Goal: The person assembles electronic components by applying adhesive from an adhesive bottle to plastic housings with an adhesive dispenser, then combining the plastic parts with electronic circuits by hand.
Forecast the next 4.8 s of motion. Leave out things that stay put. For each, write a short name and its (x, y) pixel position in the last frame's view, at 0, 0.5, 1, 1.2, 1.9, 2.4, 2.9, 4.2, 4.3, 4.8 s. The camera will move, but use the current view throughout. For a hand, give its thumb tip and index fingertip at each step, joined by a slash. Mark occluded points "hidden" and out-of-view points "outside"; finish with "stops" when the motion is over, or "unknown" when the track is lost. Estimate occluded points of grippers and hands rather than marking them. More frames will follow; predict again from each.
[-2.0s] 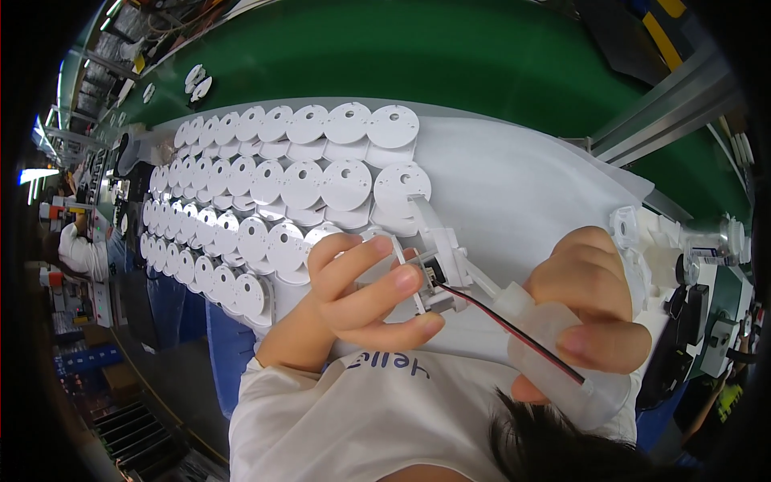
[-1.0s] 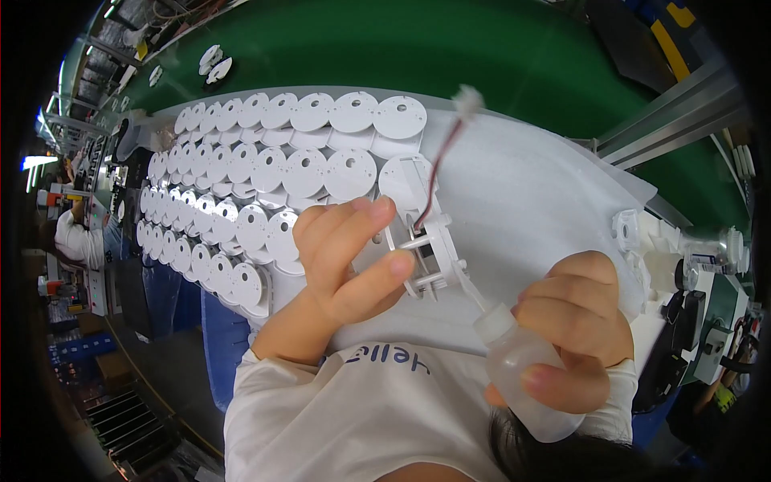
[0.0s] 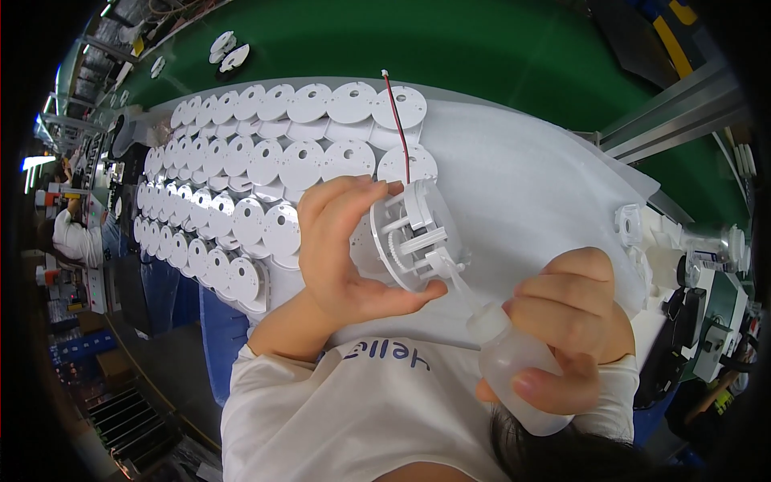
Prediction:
translucent adhesive bottle: (518, 370) (508, 368) (506, 365) (508, 366) (538, 128) (510, 130) (521, 118) (506, 116) (513, 116) (530, 103)
white round housing with wire: (416, 235) (406, 226) (397, 213) (390, 208) (360, 188) (384, 19) (445, 51) stops
white round housing with wire: (223, 46) (223, 46) (223, 46) (223, 46) (223, 46) (223, 46) hidden (192, 362) (231, 370) (281, 369)
left hand: (432, 271)/(384, 186) (423, 282)/(378, 177) (389, 273)/(377, 169) unknown
right hand: (505, 350)/(521, 383) (501, 346)/(506, 378) (497, 343)/(503, 369) (502, 345)/(507, 359) (564, 105)/(525, 128) (531, 107)/(488, 127) (519, 129)/(503, 94) (484, 144)/(493, 95) (491, 144)/(501, 96) (510, 129)/(523, 87)

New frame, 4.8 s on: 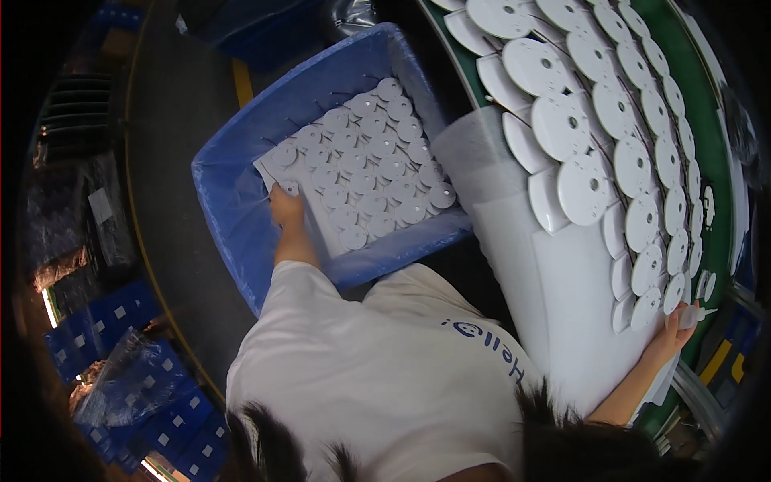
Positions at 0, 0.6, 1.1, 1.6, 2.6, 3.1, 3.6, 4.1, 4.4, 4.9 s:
translucent adhesive bottle: (690, 316) (698, 317) (698, 315) (696, 319) (693, 321) (681, 316) (679, 316) (679, 312) (675, 315) (673, 318)
white round housing with wire: (288, 189) (293, 175) (296, 172) (297, 170) (296, 170) hidden hidden hidden hidden hidden
left hand: (299, 197)/(276, 185) (298, 179)/(285, 167) (305, 181)/(289, 168) (304, 181)/(289, 164) (307, 182)/(285, 164) (290, 109)/(274, 97) (576, 414)/(585, 418) (554, 386)/(569, 389) stops
right hand: (677, 312)/(694, 303) (685, 314)/(699, 305) (685, 316)/(699, 307) (685, 316)/(699, 307) (682, 317)/(696, 308) (676, 309)/(687, 298) (681, 314)/(686, 296) (675, 311)/(683, 293) (667, 311)/(679, 298) (667, 312)/(678, 298)

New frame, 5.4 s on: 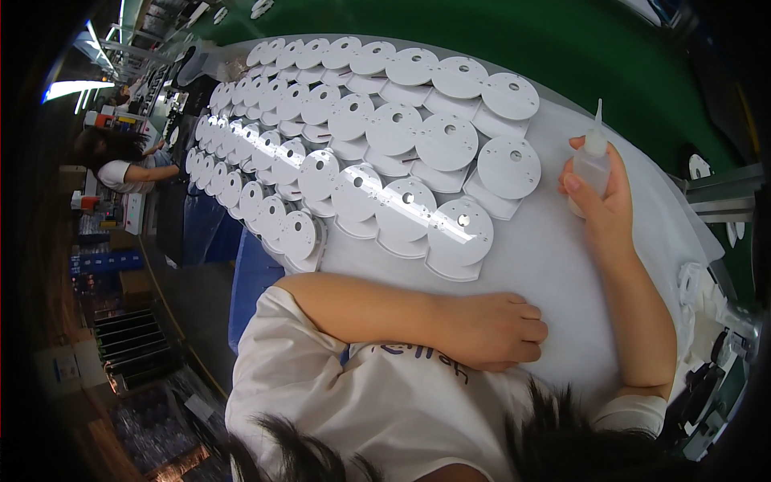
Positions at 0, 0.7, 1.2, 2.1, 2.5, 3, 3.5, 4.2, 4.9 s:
translucent adhesive bottle: (590, 172) (590, 173) (589, 173) (578, 157) (582, 153) (605, 151) (626, 151) (651, 140) (648, 140)
white round housing with wire: hidden hidden hidden outside outside (335, 170) (254, 322) (314, 326) (315, 321)
right hand: (566, 180)/(575, 146) (565, 180)/(574, 146) (566, 182)/(575, 145) (562, 166)/(571, 136) (563, 161)/(572, 133) (584, 163)/(587, 133) (616, 148)/(617, 119) (643, 127)/(642, 106) (636, 129)/(641, 108)

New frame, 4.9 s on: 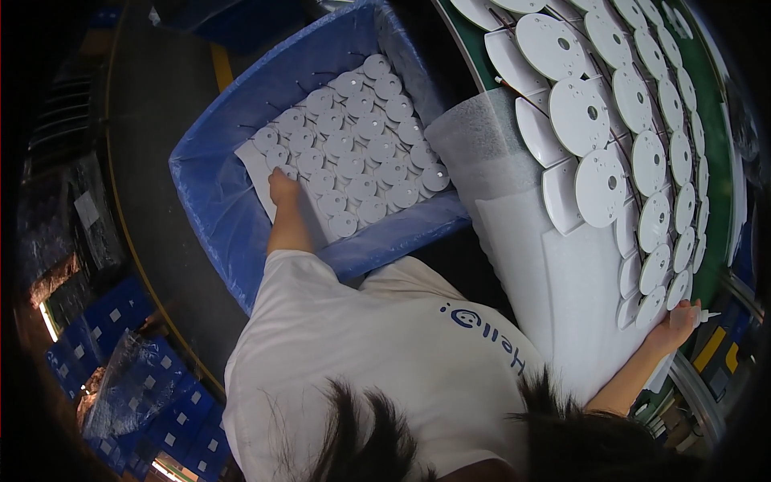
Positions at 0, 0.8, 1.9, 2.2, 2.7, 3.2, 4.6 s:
translucent adhesive bottle: (688, 317) (678, 309) (673, 303) (674, 304) (670, 310) (680, 310) (680, 312)
white round housing with wire: hidden hidden (664, 39) (655, 31) hidden (275, 200) (293, 192)
left hand: (291, 182)/(280, 171) (290, 171)/(271, 159) (696, 83)/(698, 59) (694, 86)/(692, 49) unknown
right hand: (693, 313)/(697, 299) (681, 307)/(686, 294) (668, 303)/(676, 287) (669, 305)/(678, 288) (668, 307)/(677, 292) (682, 304)/(688, 290) (683, 306)/(690, 295)

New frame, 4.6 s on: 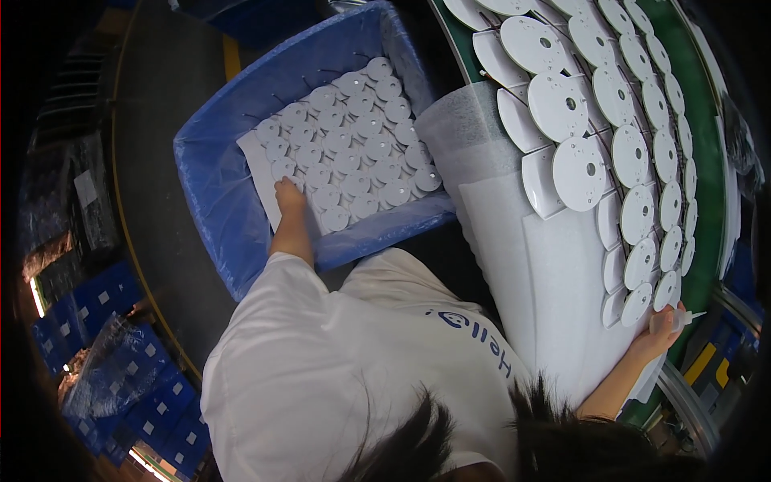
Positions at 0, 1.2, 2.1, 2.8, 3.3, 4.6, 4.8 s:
left hand: (296, 192)/(289, 183) (566, 417)/(577, 418) (539, 383)/(556, 389) (542, 384)/(556, 390) (546, 384)/(557, 389) (680, 97)/(683, 82) (700, 121)/(684, 84)

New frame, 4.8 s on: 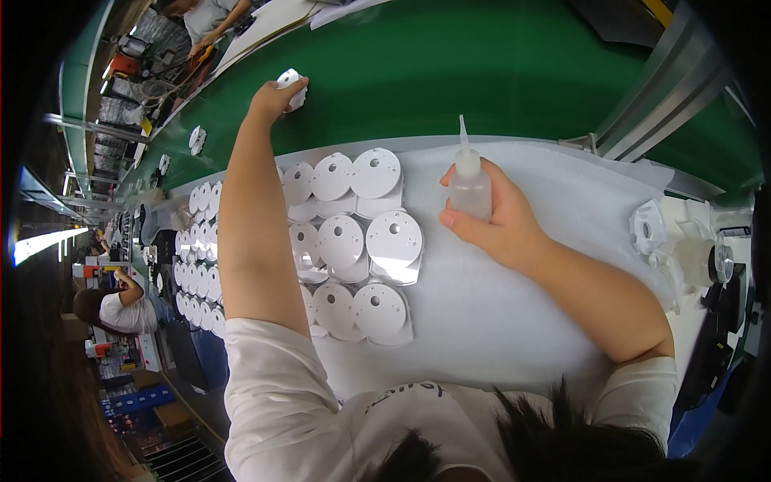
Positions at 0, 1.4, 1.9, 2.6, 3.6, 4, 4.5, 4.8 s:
translucent adhesive bottle: (470, 193) (511, 163) (523, 142) (525, 137) (524, 140) (517, 144) (498, 182) (493, 186)
white round housing with wire: (292, 89) (277, 415) (365, 419) (369, 415) (369, 412) (367, 410) hidden hidden
left hand: (305, 81)/(285, 91) (288, 416)/(268, 421) (381, 418)/(368, 421) (384, 412)/(375, 416) (384, 408)/(372, 411) (382, 407)/(368, 409) (379, 407)/(360, 411) (260, 391)/(250, 393)
right hand: (448, 220)/(452, 181) (491, 175)/(491, 140) (500, 150)/(503, 118) (501, 144)/(508, 113) (503, 149)/(508, 117) (494, 153)/(500, 120) (473, 199)/(484, 162) (490, 199)/(491, 145)

